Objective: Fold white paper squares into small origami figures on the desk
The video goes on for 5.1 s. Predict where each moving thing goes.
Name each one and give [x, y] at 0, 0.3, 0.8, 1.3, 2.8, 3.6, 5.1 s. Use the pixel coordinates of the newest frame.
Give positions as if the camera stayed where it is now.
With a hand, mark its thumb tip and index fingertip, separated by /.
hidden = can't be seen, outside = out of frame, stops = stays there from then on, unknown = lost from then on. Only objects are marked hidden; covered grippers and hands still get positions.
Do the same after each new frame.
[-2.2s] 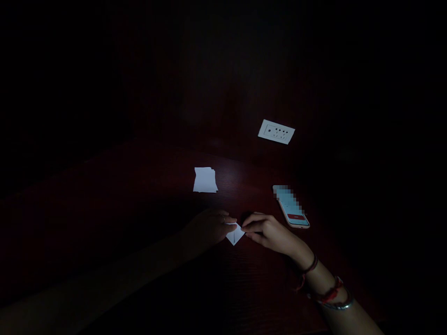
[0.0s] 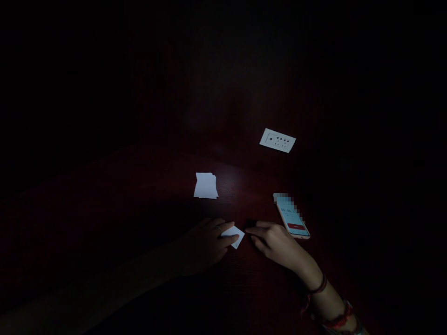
left hand: [226, 248]/[239, 237] [229, 247]/[239, 237] [230, 245]/[238, 239] [230, 242]/[235, 236] [228, 243]/[236, 238] [225, 245]/[238, 241] [222, 254]/[244, 250]
right hand: [255, 238]/[244, 232] [250, 245]/[243, 239] [248, 245]/[244, 246] [254, 242]/[247, 241] [256, 238]/[254, 236] [256, 239]/[251, 242] [242, 229]/[241, 228]

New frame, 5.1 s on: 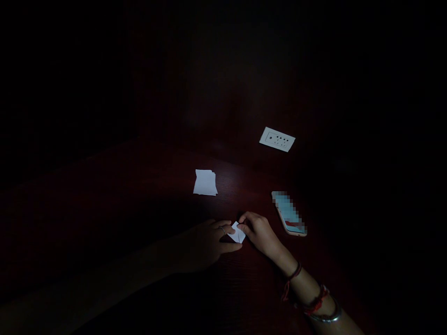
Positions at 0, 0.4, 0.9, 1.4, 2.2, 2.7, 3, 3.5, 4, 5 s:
right hand: [240, 226]/[239, 225] [240, 225]/[239, 227] [241, 224]/[240, 228] [246, 233]/[243, 231] [245, 239]/[244, 234] [252, 228]/[251, 223] [246, 240]/[246, 229] [250, 234]/[248, 226] [246, 237]/[245, 224] [245, 239]/[239, 231]

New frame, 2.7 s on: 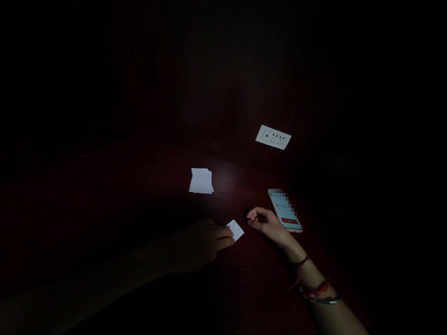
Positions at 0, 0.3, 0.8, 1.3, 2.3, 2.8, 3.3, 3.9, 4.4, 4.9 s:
left hand: [217, 247]/[238, 244] [218, 245]/[240, 241] [222, 245]/[236, 245] [220, 247]/[239, 245] [218, 246]/[241, 243] [215, 245]/[237, 247] [207, 247]/[235, 250] [219, 229]/[237, 223] [227, 231]/[231, 224] [227, 231]/[228, 226]
right hand: [249, 224]/[248, 219] [242, 235]/[242, 225] [246, 230]/[245, 222] [242, 233]/[242, 220] [241, 235]/[236, 227] [242, 234]/[234, 228] [242, 234]/[235, 227] [241, 234]/[237, 222] [241, 234]/[237, 223] [239, 236]/[238, 226]

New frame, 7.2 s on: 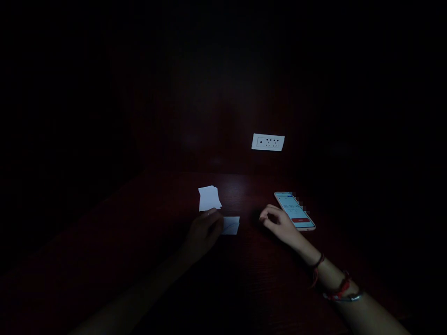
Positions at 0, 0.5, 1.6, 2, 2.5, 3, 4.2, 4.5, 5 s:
folded white paper: [230, 225] [242, 238] [244, 237] [245, 234] [243, 231] [243, 234] [240, 235] [242, 234] [243, 228]
left hand: [224, 220]/[223, 230] [237, 234]/[239, 237] [236, 231]/[239, 237] [234, 230]/[238, 233] [232, 227]/[233, 231] [236, 231]/[240, 234] [234, 230]/[237, 235] [233, 230]/[235, 233] [237, 229]/[234, 230]
right hand: [263, 220]/[263, 223] [248, 233]/[245, 235] [247, 228]/[244, 232] [252, 223]/[251, 229] [251, 223]/[250, 227] [245, 230]/[244, 235] [249, 228]/[247, 232] [252, 226]/[250, 230] [254, 217]/[255, 224]

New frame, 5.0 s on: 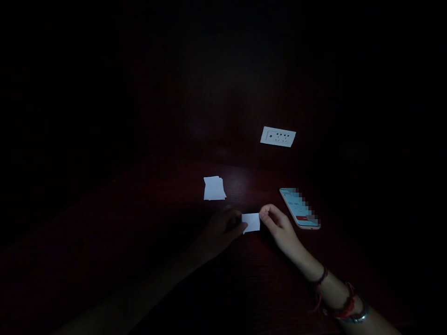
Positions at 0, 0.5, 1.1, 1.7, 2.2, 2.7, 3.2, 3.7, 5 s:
folded white paper: [251, 222] [247, 223] [247, 227] [250, 230] [251, 230] [249, 230] [245, 222] [244, 235] [248, 239]
left hand: [244, 222]/[241, 223] [240, 221]/[241, 225] [240, 226]/[243, 229] [238, 223]/[242, 223] [239, 219]/[240, 224] [239, 224]/[239, 227] [236, 222]/[235, 226] [232, 228]/[234, 230] [239, 239]/[243, 234]
right hand: [263, 212]/[263, 219] [256, 220]/[254, 224] [254, 221]/[252, 227] [253, 221]/[251, 219] [254, 220]/[251, 221] [255, 222]/[248, 222] [257, 227]/[249, 223] [258, 229]/[248, 227] [249, 250]/[243, 229]

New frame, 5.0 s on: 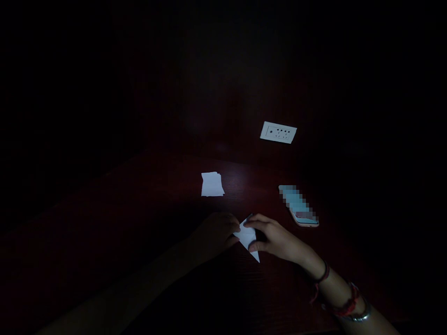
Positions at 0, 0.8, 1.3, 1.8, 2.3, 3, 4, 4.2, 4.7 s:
folded white paper: [247, 239] [242, 240] [243, 243] [245, 236] [245, 237] [242, 229] [244, 227] [247, 229] [249, 230]
left hand: [238, 238]/[243, 233] [223, 234]/[236, 240] [230, 244]/[235, 242] [228, 238]/[237, 228] [228, 236]/[236, 233] [230, 225]/[236, 212] [234, 225]/[233, 204] [235, 224]/[232, 201] [237, 227]/[242, 201]
right hand: [249, 251]/[242, 228] [251, 241]/[244, 226] [253, 232]/[252, 232] [260, 221]/[260, 225] [253, 245]/[245, 228] [251, 251]/[242, 221] [251, 239]/[244, 215] [251, 236]/[246, 215] [248, 237]/[246, 213]

